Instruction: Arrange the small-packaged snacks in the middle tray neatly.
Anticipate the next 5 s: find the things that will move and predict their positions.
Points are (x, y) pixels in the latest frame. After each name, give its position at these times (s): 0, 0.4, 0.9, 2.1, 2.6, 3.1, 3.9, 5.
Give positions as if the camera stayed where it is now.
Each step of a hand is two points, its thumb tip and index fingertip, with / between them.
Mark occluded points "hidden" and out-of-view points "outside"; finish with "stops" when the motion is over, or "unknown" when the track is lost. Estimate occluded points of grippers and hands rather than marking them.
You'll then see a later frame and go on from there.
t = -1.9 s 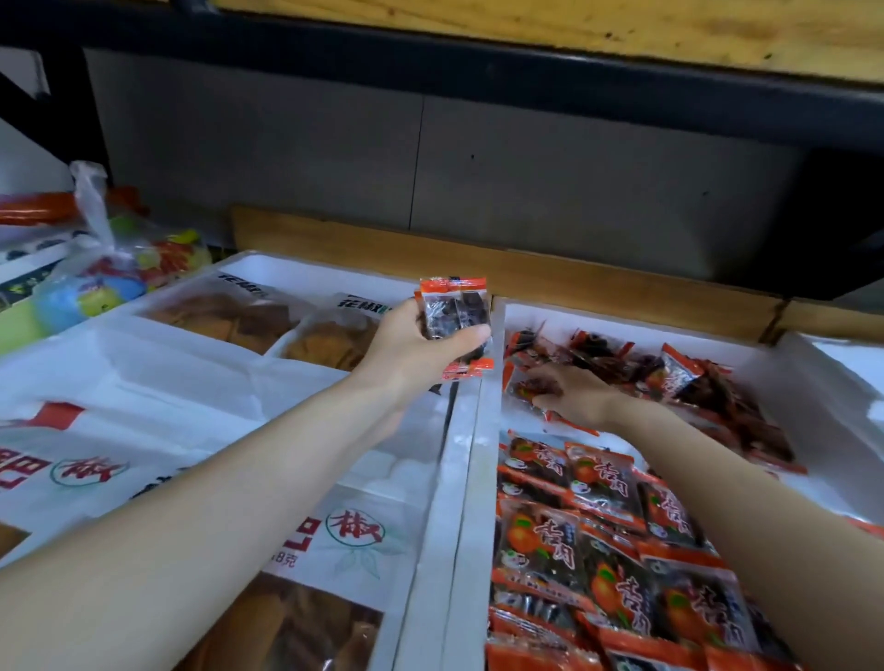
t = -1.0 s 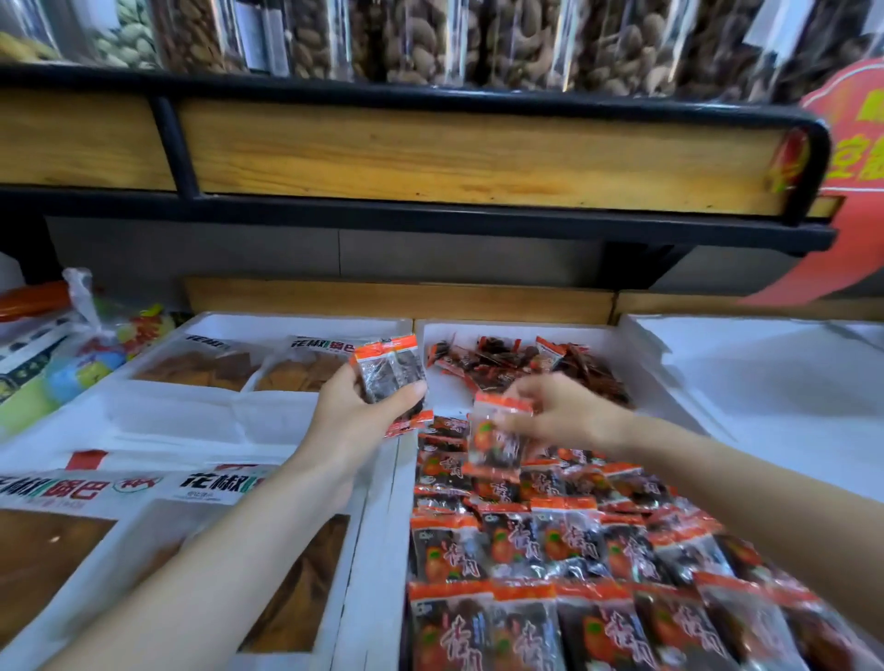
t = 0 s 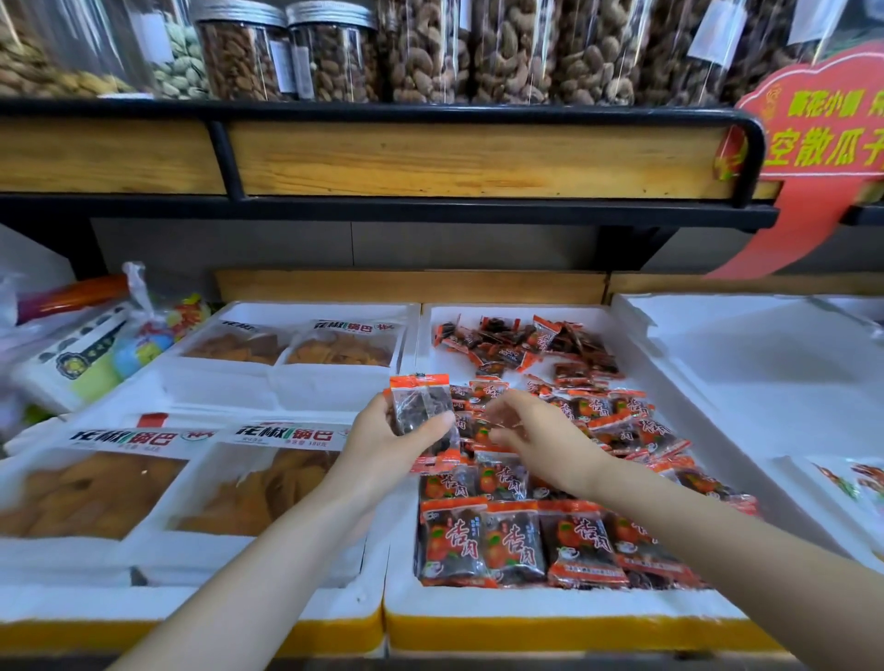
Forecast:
orange-edged dried apricot packet: (425, 419) (454, 413) (479, 441) (502, 417) (525, 433) (553, 445) (688, 448) (675, 447)
left hand: (452, 408)/(434, 395) (455, 395)/(444, 402) (492, 390)/(492, 405) (522, 395)/(509, 410) (536, 406)/(534, 409) (566, 418)/(559, 405) (667, 538)/(675, 525) (634, 489)/(636, 441)
right hand: (487, 425)/(482, 408) (469, 431)/(475, 412) (509, 437)/(498, 433) (610, 447)/(631, 469) (605, 450)/(613, 446) (632, 553)/(613, 521) (689, 429)/(711, 443) (678, 422)/(699, 410)

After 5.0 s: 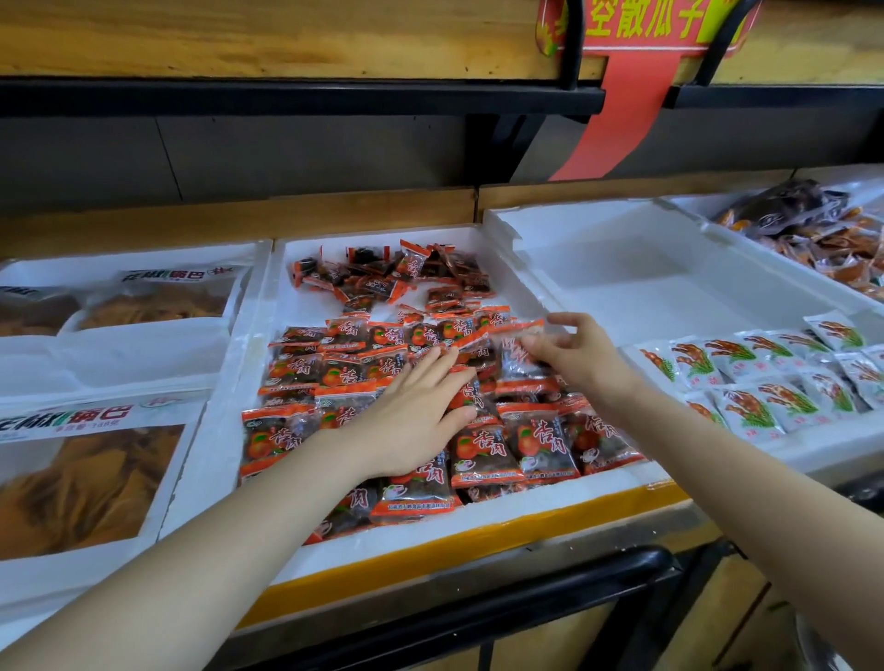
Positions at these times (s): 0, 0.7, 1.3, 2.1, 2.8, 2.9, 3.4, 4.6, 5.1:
orange-edged dried apricot packet: (522, 356) (495, 335) (513, 378) hidden hidden hidden (462, 407) hidden hidden
orange-edged dried apricot packet: hidden hidden hidden hidden hidden hidden hidden (360, 255) (296, 247)
left hand: (477, 405)/(483, 356) (472, 342)/(465, 348) (494, 483)/(489, 468) (516, 473)/(503, 429) (504, 461)/(479, 375) (504, 459)/(482, 376) (378, 317)/(377, 289) (355, 234)/(356, 237) (303, 232)/(307, 232)
right hand: (522, 330)/(545, 316) (513, 324)/(499, 340) (498, 353)/(494, 348) (459, 393)/(449, 353) (498, 430)/(486, 369) (497, 435)/(488, 370) (445, 295)/(443, 269) (397, 222)/(397, 213) (344, 238)/(328, 218)

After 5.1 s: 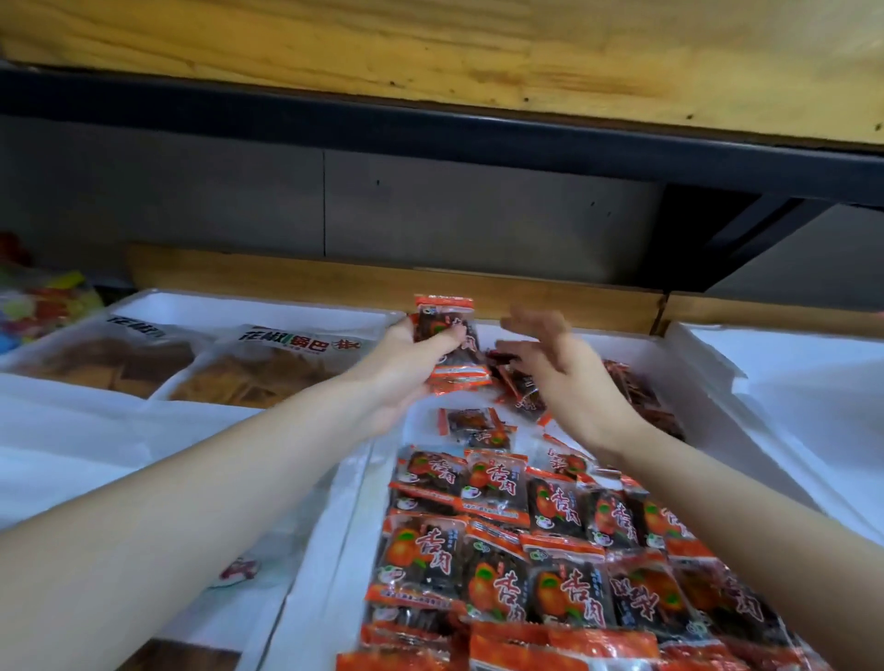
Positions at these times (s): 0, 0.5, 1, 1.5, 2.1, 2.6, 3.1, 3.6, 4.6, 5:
orange-edged dried apricot packet: (449, 343) (374, 350) (350, 364) (342, 379) (343, 397) (339, 405) (309, 388) (323, 397) (376, 424) (400, 440)
orange-edged dried apricot packet: (470, 422) (460, 417) (457, 307) (372, 382) (366, 395) hidden hidden hidden hidden hidden
orange-edged dried apricot packet: hidden hidden hidden hidden (486, 424) (394, 381) (369, 374) (382, 386) hidden hidden
left hand: (465, 326)/(466, 325) (387, 335)/(386, 328) (353, 338)/(354, 339) (380, 365)/(357, 356) (374, 379)/(350, 364) (370, 385)/(347, 372) (341, 366)/(313, 349) (354, 378)/(327, 360) (398, 402)/(380, 377) (428, 429)/(417, 399)
right hand: (519, 344)/(500, 312) (454, 421)/(475, 385) (458, 304)/(464, 303) (403, 351)/(398, 356) (477, 435)/(493, 410) (397, 384)/(400, 382) (415, 445)/(429, 431) (411, 429)/(410, 417) (540, 474)/(532, 461) (495, 411)/(485, 398)

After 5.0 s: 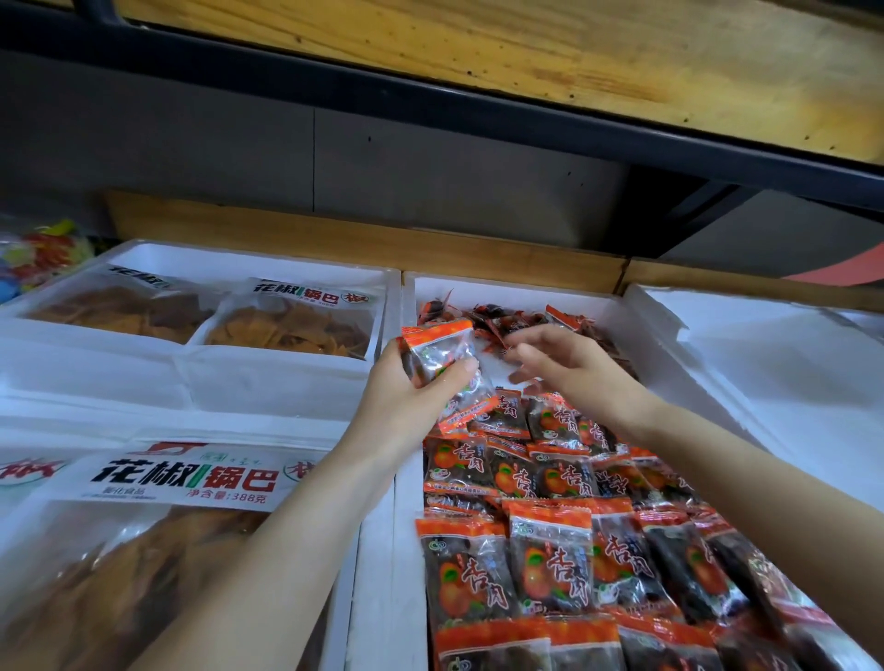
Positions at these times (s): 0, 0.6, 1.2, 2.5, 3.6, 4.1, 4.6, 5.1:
orange-edged dried apricot packet: (446, 371) (448, 393) (424, 374) (415, 378) (422, 387) (461, 404) (425, 356) (443, 436)
orange-edged dried apricot packet: hidden hidden hidden hidden hidden (511, 409) (460, 424) (588, 415)
orange-edged dried apricot packet: hidden (495, 392) (527, 461) hidden (518, 470) stops
left hand: (473, 361)/(457, 338) (494, 369)/(477, 356) (448, 337)/(430, 329) (437, 335)/(422, 329) (447, 343)/(427, 340) (481, 350)/(472, 359) (442, 324)/(406, 321) (442, 380)/(438, 418)
right hand: (516, 350)/(505, 340) (483, 400)/(480, 340) (515, 418)/(521, 415) (457, 495)/(446, 446) (514, 486)/(501, 436) (495, 391)/(492, 366) (455, 443)/(482, 393) (588, 420)/(616, 438)

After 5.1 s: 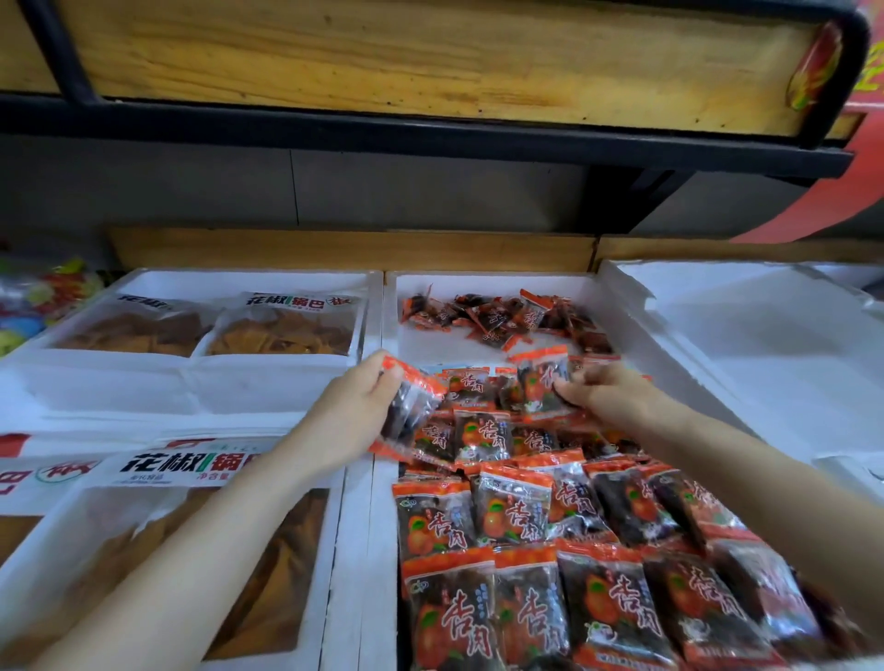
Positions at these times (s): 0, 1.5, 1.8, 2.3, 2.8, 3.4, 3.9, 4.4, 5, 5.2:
orange-edged dried apricot packet: (405, 410) (553, 386) (588, 395) (587, 431) (591, 426) hidden hidden hidden hidden hidden
orange-edged dried apricot packet: hidden hidden hidden hidden hidden hidden (489, 325) (469, 302) (447, 300) (433, 303)
orange-edged dried apricot packet: hidden hidden hidden hidden hidden (530, 308) (532, 304) (523, 288) (491, 305) (478, 307)
left hand: (405, 364)/(404, 396) (534, 352)/(565, 350) (567, 351)/(589, 340) (567, 439)/(564, 414) (564, 384)/(561, 363) (500, 308)/(491, 291) (482, 333)/(482, 316) (468, 288)/(463, 282) (486, 306)/(477, 292) (478, 315)/(461, 295)
right hand: (544, 387)/(567, 401) (576, 430)/(560, 363) (586, 366)/(583, 367) (574, 409)/(572, 390) (570, 370)/(554, 346) (526, 308)/(529, 292) (528, 288)/(531, 283) (516, 272)/(519, 266) (481, 289)/(484, 285) (489, 276)/(491, 270)

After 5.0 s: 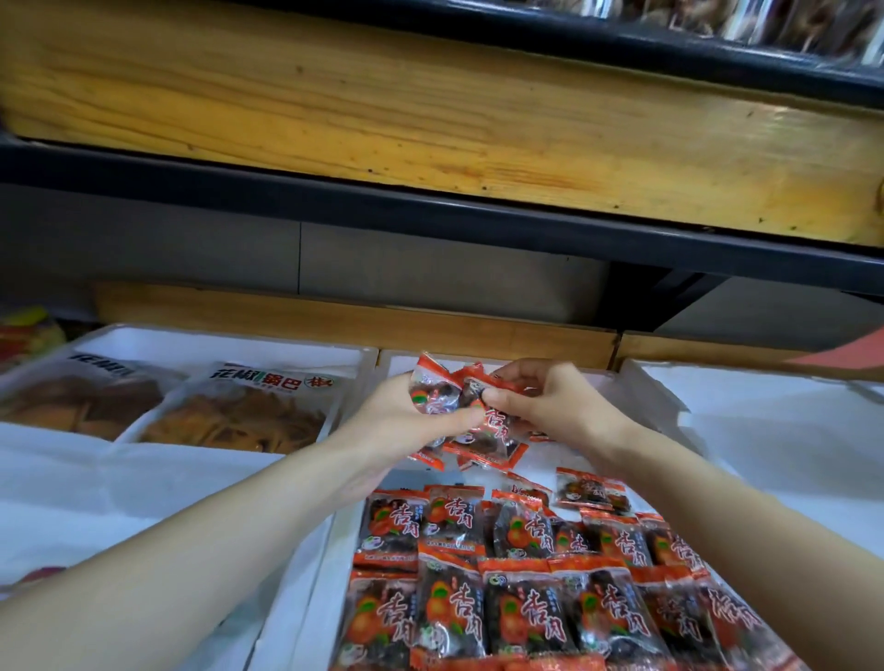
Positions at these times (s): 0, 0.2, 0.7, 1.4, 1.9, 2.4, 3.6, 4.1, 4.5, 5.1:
orange-edged dried apricot packet: (434, 404) (415, 407) (408, 405) (349, 410) (284, 459) (273, 452) (312, 468) (318, 479) (330, 486) (382, 535)
orange-edged dried apricot packet: (488, 415) (471, 416) (460, 408) (408, 400) (348, 430) (338, 426) (383, 453) (391, 468) (404, 480) (475, 536)
orange-edged dried apricot packet: (586, 490) (586, 490) (555, 464) (500, 420) (458, 443) (448, 512) outside outside stops
left hand: (481, 417)/(472, 396) (470, 429)/(452, 397) (476, 417)/(441, 392) (407, 410)/(386, 394) (351, 441)/(319, 424) (341, 438)/(306, 418) (384, 471)/(347, 444) (389, 484)/(354, 451) (402, 498)/(369, 463) (461, 545)/(439, 506)
right hand: (477, 394)/(481, 388) (486, 380)/(490, 371) (530, 499)/(524, 483) (500, 429)/(505, 411) (458, 432)/(486, 393) (455, 508)/(451, 450) outside/(353, 653) outside outside (476, 536)/(488, 514)

